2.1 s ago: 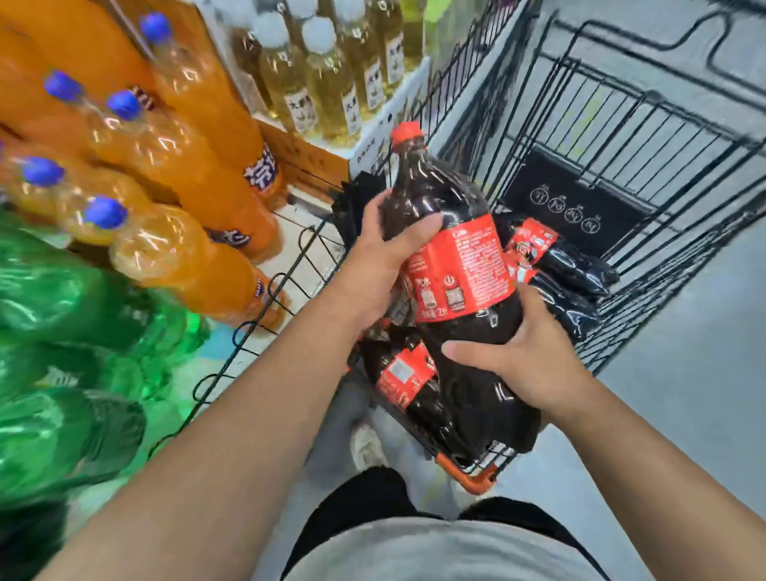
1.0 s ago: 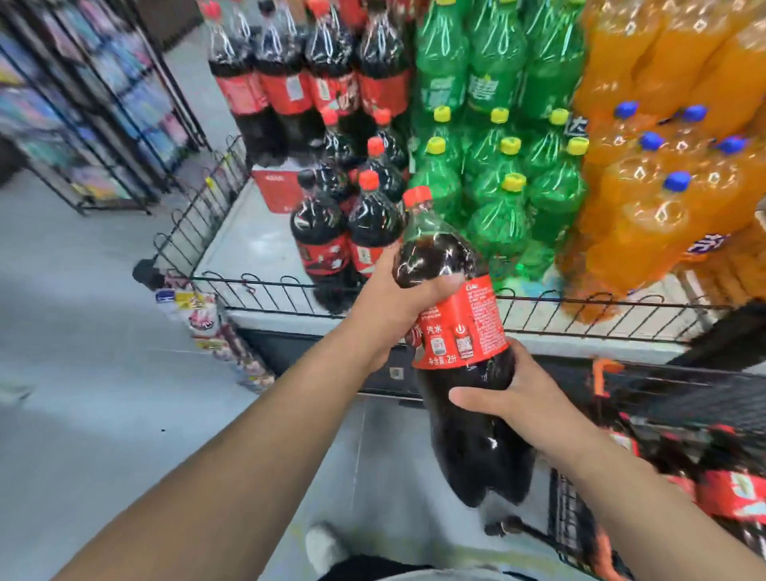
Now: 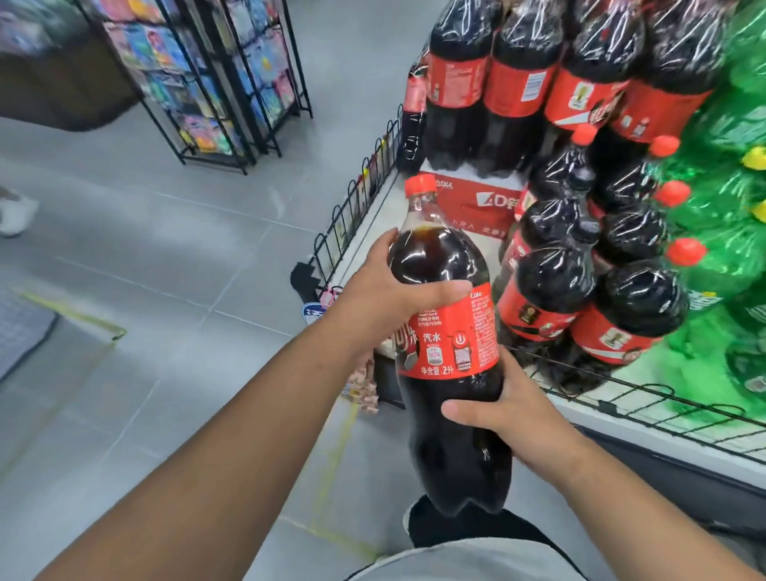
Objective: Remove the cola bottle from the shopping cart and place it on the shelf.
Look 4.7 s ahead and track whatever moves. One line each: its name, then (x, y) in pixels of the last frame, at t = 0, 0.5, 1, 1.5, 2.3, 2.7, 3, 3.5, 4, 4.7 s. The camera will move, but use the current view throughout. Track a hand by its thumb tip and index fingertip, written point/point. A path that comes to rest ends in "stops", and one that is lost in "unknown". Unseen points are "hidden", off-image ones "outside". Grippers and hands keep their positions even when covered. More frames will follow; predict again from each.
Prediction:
large red-capped cola bottle: (449, 347) (448, 208) (474, 160) (492, 182) (503, 189) (506, 188) (505, 186) (499, 178) stops
left hand: (476, 291)/(423, 237) (487, 183)/(430, 125) (502, 154)/(478, 92) (505, 184)/(497, 135) (504, 195)/(504, 140) (508, 197)/(506, 141) (502, 192)/(506, 141) (480, 160)/(501, 120) (491, 134)/(529, 75) outside
right hand: (445, 419)/(451, 347) (431, 284)/(454, 234) (425, 221)/(481, 205) (447, 216)/(494, 218) (458, 222)/(490, 234) (463, 229)/(488, 236) (460, 215)/(492, 231) (468, 210)/(499, 196) (506, 143)/(567, 99) outside

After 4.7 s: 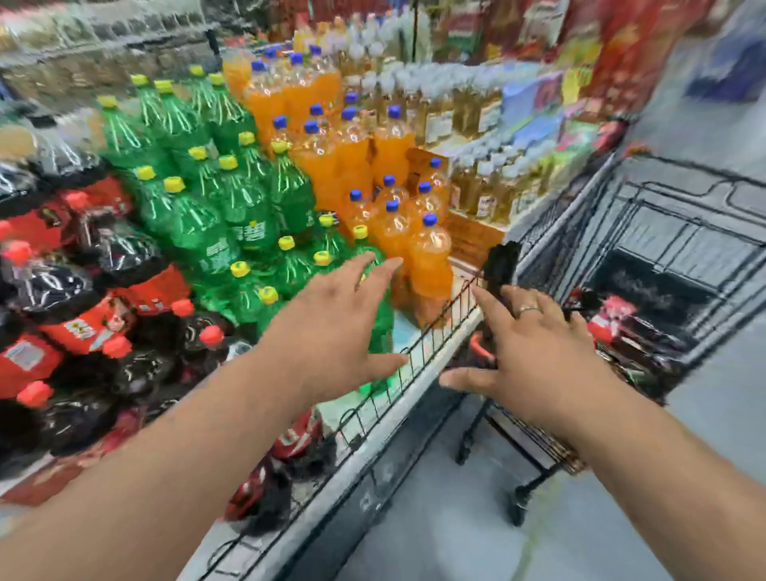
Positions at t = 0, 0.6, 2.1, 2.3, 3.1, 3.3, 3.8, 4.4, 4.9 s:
large red-capped cola bottle: hidden (579, 345) (579, 345) (579, 345) (578, 347) (577, 347) (571, 341) (588, 293) (621, 227)
left hand: (416, 350)/(401, 242) (601, 343)/(604, 272) (580, 323)/(557, 308) (575, 329)/(550, 319) (569, 321)/(546, 321) (565, 325)/(551, 318) (567, 316)/(547, 310) (595, 265)/(578, 255) (637, 187)/(596, 177)
right hand: (435, 372)/(474, 277) (608, 381)/(660, 302) (594, 350)/(603, 321) (587, 361)/(597, 333) (577, 357)/(599, 354) (577, 358)/(591, 346) (567, 355)/(586, 338) (572, 311)/(603, 297) (604, 258)/(638, 226)

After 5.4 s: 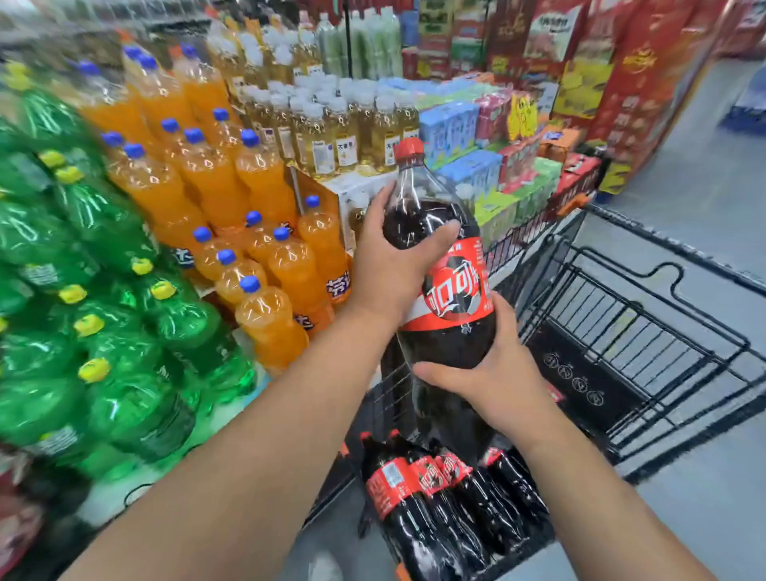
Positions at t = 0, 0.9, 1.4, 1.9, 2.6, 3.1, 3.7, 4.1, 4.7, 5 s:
large red-capped cola bottle: (445, 302) outside hidden hidden outside outside outside outside outside outside
left hand: (457, 231)/(401, 192) outside unknown
right hand: (416, 373)/(473, 287) outside unknown

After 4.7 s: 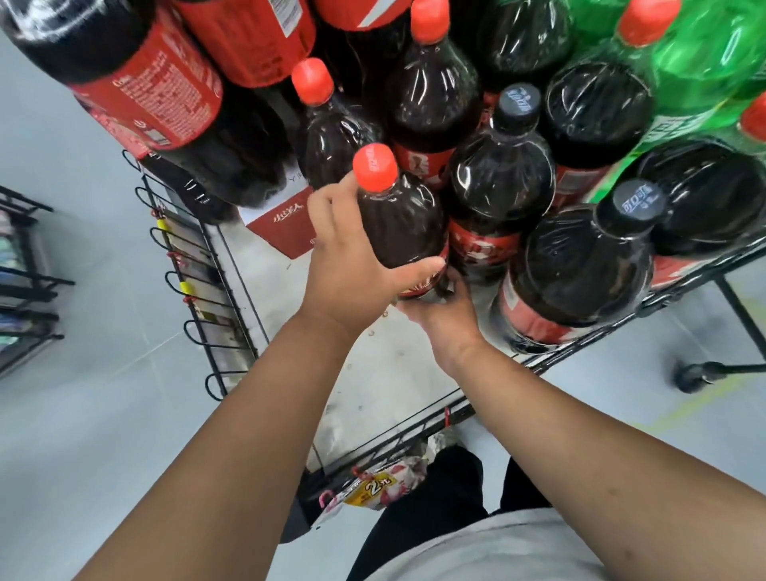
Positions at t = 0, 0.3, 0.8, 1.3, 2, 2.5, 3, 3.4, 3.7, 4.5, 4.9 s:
large red-capped cola bottle: (403, 228) (404, 227) (412, 244) stops
left hand: (432, 267)/(360, 182) (426, 271)/(362, 171) (368, 297)/(339, 197) (660, 513)/(583, 278) unknown
right hand: (394, 310)/(435, 272) (397, 310)/(439, 271) (393, 328)/(427, 231) (697, 500)/outside unknown

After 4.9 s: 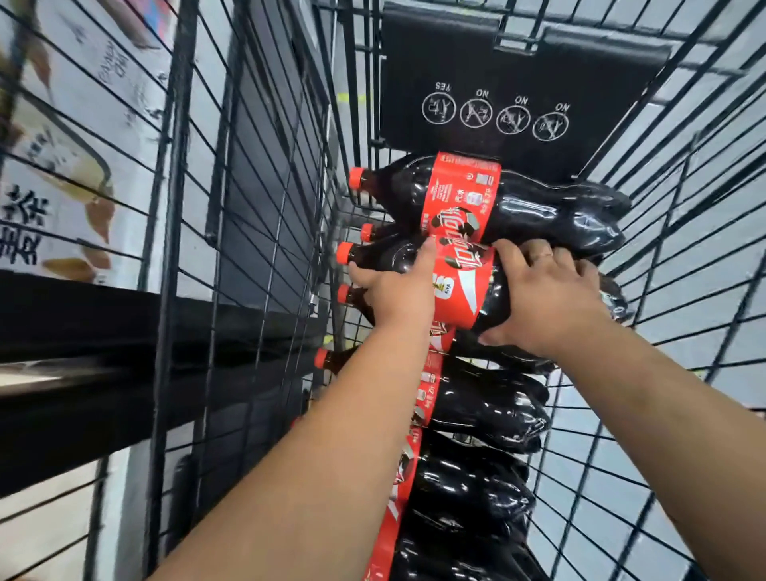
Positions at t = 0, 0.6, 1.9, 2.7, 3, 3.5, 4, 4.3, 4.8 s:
large red-capped cola bottle: (473, 285) (462, 308) (444, 332) outside hidden hidden hidden hidden hidden
left hand: (429, 241)/(353, 269) (433, 252)/(386, 242) (417, 271)/(386, 243) unknown
right hand: (475, 340)/(496, 244) (458, 369)/(478, 262) (417, 400)/(449, 299) unknown

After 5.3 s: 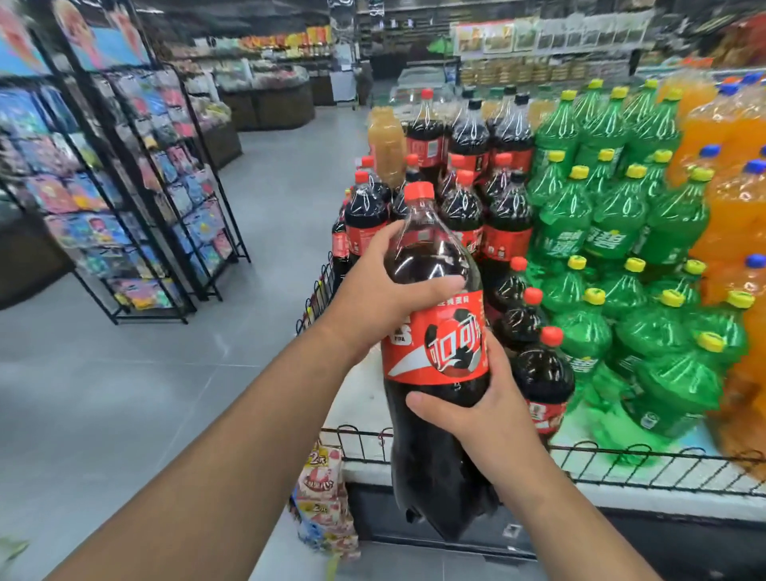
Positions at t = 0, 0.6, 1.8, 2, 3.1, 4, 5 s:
large red-capped cola bottle: (437, 357) (387, 325) (411, 349) (418, 360) (410, 369) (419, 373) (419, 373)
left hand: (458, 289)/(414, 226) (395, 303)/(391, 247) (417, 373)/(413, 308) (422, 381)/(417, 318) (419, 378)/(407, 341) (401, 375)/(409, 333) outside/(724, 495)
right hand: (401, 408)/(451, 323) (362, 372)/(408, 311) (383, 396)/(415, 361) (390, 402)/(418, 364) (396, 408)/(419, 380) (417, 410)/(437, 384) outside

